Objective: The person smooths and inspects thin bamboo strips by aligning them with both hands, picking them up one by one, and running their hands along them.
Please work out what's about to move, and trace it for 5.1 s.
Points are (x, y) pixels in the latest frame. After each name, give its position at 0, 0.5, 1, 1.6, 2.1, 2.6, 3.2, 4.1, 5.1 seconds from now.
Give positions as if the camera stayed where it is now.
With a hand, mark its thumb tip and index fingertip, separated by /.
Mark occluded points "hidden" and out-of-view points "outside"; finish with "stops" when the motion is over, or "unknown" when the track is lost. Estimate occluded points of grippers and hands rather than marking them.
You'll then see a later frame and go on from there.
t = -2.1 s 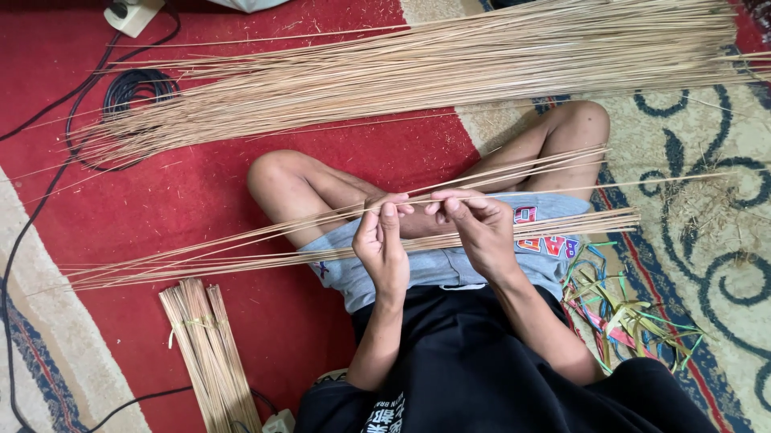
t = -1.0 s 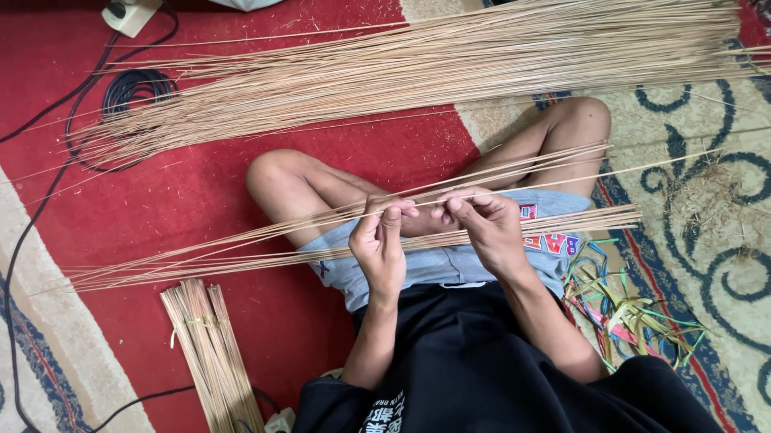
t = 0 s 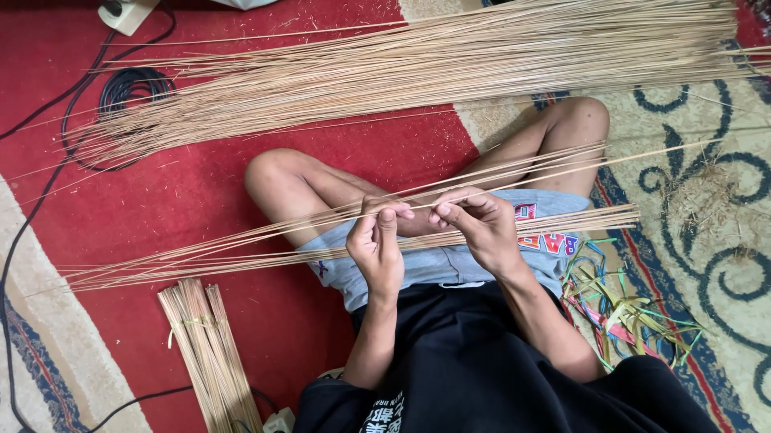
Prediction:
thin bamboo strip: (536, 179) (551, 191) (555, 172) (541, 171) (488, 198) (466, 193) (450, 193) (444, 199) (441, 200)
left hand: (389, 206)/(412, 211) (378, 204)/(401, 207) (395, 207)/(416, 208) (363, 203)/(385, 201) (403, 200)/(426, 200) (400, 197)/(422, 197) (389, 197)/(412, 195) (406, 199)/(430, 201) (405, 198)/(430, 198)
right hand: (437, 207)/(432, 206) (444, 213)/(438, 214) (436, 200)/(436, 206) (476, 194)/(474, 194) (452, 203)/(449, 192) (462, 192)/(460, 178) (470, 190)/(466, 176) (466, 191)/(457, 176) (479, 188)/(472, 170)

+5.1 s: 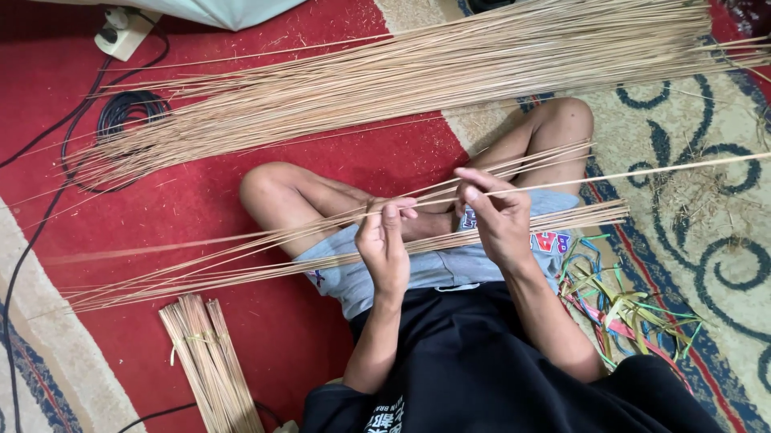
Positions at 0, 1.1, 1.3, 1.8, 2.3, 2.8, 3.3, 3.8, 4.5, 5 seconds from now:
thin bamboo strip: (428, 203) (423, 198) (417, 199) (370, 209) (339, 215) (321, 219) (314, 210) (307, 212) (302, 224) (303, 231)
left hand: (392, 203)/(416, 202) (388, 200)/(409, 199) (389, 198)/(410, 198) (398, 197)/(419, 198) (389, 197)/(409, 197) (393, 200)/(413, 203) (377, 200)/(397, 209) (357, 200)/(380, 206) (381, 198)/(401, 200) (391, 201)/(411, 199)
right hand: (465, 190)/(457, 173) (458, 189)/(452, 175) (461, 186)/(456, 172) (456, 195)/(448, 187) (464, 189)/(455, 180) (465, 192)/(456, 191) (447, 206)/(444, 204) (451, 212)/(459, 212) (473, 188)/(463, 194) (465, 187)/(454, 203)

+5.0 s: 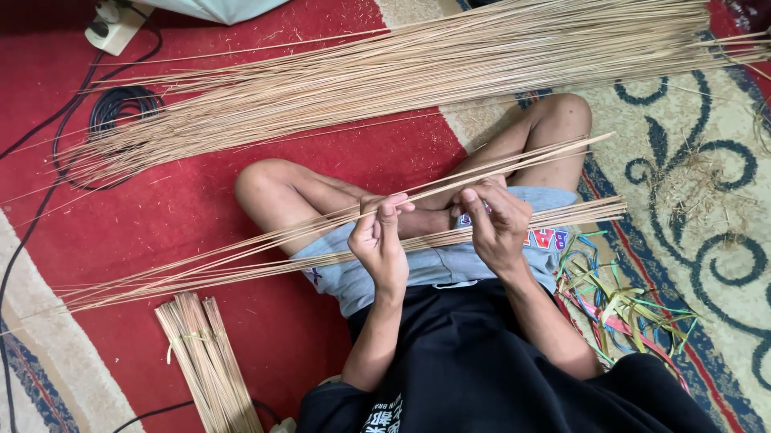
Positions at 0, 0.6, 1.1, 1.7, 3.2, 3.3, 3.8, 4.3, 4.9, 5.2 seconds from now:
thin bamboo strip: (301, 230) (299, 225) (298, 226) (293, 215) (273, 227) (264, 223) (259, 221) (262, 223) (304, 217) (306, 215)
left hand: (390, 200)/(410, 197) (375, 201)/(393, 195) (379, 199)/(397, 195) (368, 195)/(386, 195) (381, 201)/(403, 202) (375, 201)/(399, 202) (361, 201)/(383, 199) (388, 196)/(402, 191) (314, 207)/(339, 199) (242, 237)/(263, 228)
right hand: (465, 186)/(453, 202) (485, 176)/(479, 175) (476, 179)/(473, 182) (472, 178)/(475, 155) (479, 190)/(464, 206) (472, 197)/(458, 210) (468, 197)/(457, 202) (476, 181)/(464, 180) (551, 149)/(547, 151) (595, 137)/(596, 140)

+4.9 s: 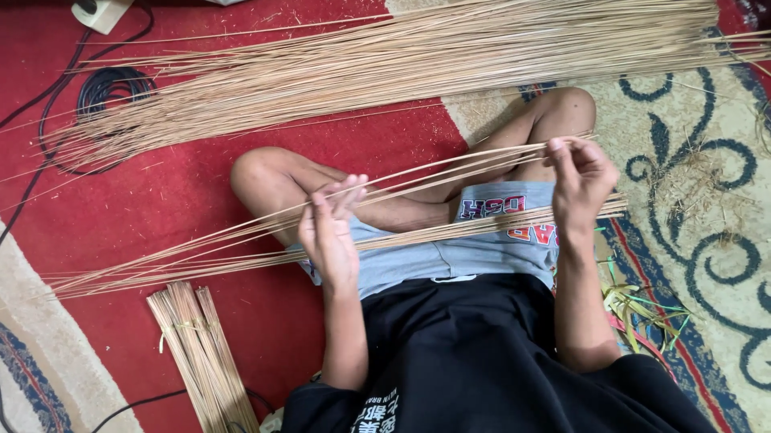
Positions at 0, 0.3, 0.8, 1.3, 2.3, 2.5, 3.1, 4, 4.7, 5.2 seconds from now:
thin bamboo strip: hidden hidden hidden hidden hidden hidden (477, 92) (470, 87) (446, 106) (451, 123)
left hand: (312, 195)/(337, 187) (237, 225)/(259, 216) (261, 222)/(272, 238) (270, 220)/(281, 237) (353, 204)/(354, 203) (356, 207)/(356, 197) (342, 201)/(337, 184) (335, 195)/(332, 185) (310, 174)/(298, 151) (337, 167)/(340, 151)
right hand: (554, 139)/(550, 141) (598, 127)/(598, 131) (587, 131)/(592, 127) (594, 128)/(599, 122) (497, 166)/(493, 162) (497, 168)/(493, 161) (481, 99)/(481, 86) (495, 74)/(499, 69) (502, 93)/(500, 87) (527, 101)/(538, 96)

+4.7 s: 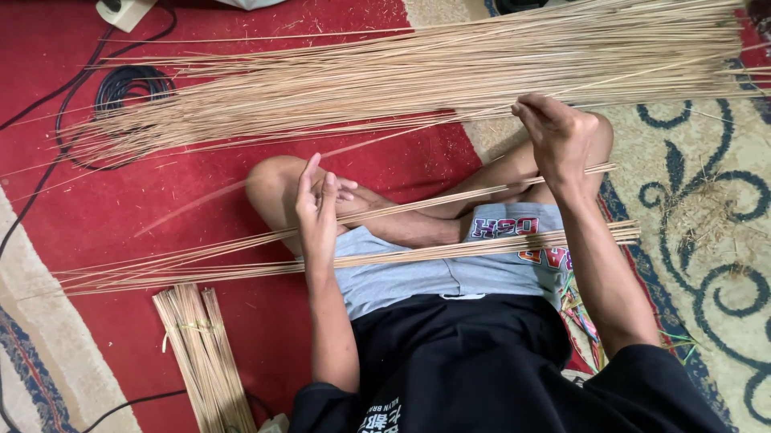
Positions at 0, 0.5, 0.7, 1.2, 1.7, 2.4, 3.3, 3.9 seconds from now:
thin bamboo strip: (464, 117) (468, 133) (456, 145) (445, 189) (495, 177) (580, 202) (579, 124) (575, 119)
left hand: (328, 176)/(316, 153) (355, 170)/(358, 155) (315, 169)/(328, 164) (301, 191)/(325, 183) (339, 187)/(346, 172) (395, 188)/(416, 188) (395, 199)/(404, 190) (395, 206)/(401, 200)
right hand: (520, 107)/(519, 101) (545, 115)/(557, 111) (559, 118)/(602, 125) (516, 172)/(515, 167) (525, 172)/(527, 166) (464, 195)/(457, 193) (471, 177)/(457, 179) (470, 179)/(457, 181)

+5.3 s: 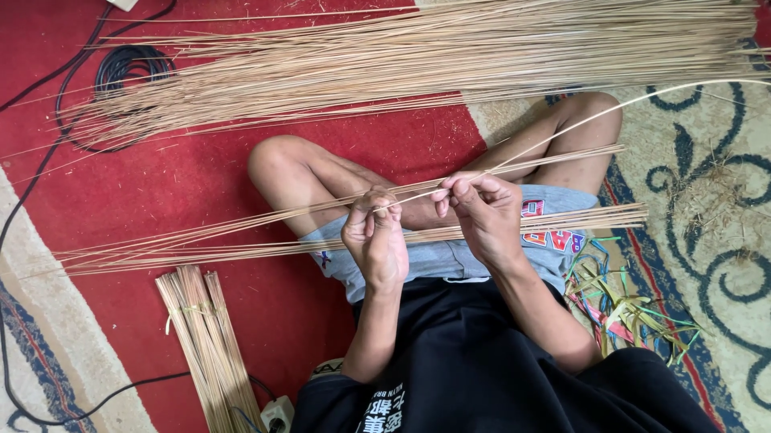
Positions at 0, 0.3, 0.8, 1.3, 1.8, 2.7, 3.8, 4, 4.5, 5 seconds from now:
thin bamboo strip: (584, 121) (585, 126) (594, 105) (585, 187) (569, 196) (528, 181) (500, 190) (480, 189) (453, 185) (421, 192)
left hand: (386, 204)/(391, 206) (387, 201)/(397, 201) (399, 200)/(390, 174) (400, 196)/(414, 186) (398, 192)/(411, 183) (409, 190)/(421, 182) (404, 191)/(418, 185) (414, 190)/(425, 184) (407, 188)/(416, 181) (400, 189)/(418, 188)
right hand: (458, 180)/(447, 180) (457, 182)/(446, 181) (464, 173)/(453, 174) (433, 197)/(428, 197) (431, 197)/(424, 195) (461, 183)/(457, 165) (458, 189)/(455, 179) (457, 190)/(453, 180) (466, 183)/(462, 173) (460, 189)/(458, 179)

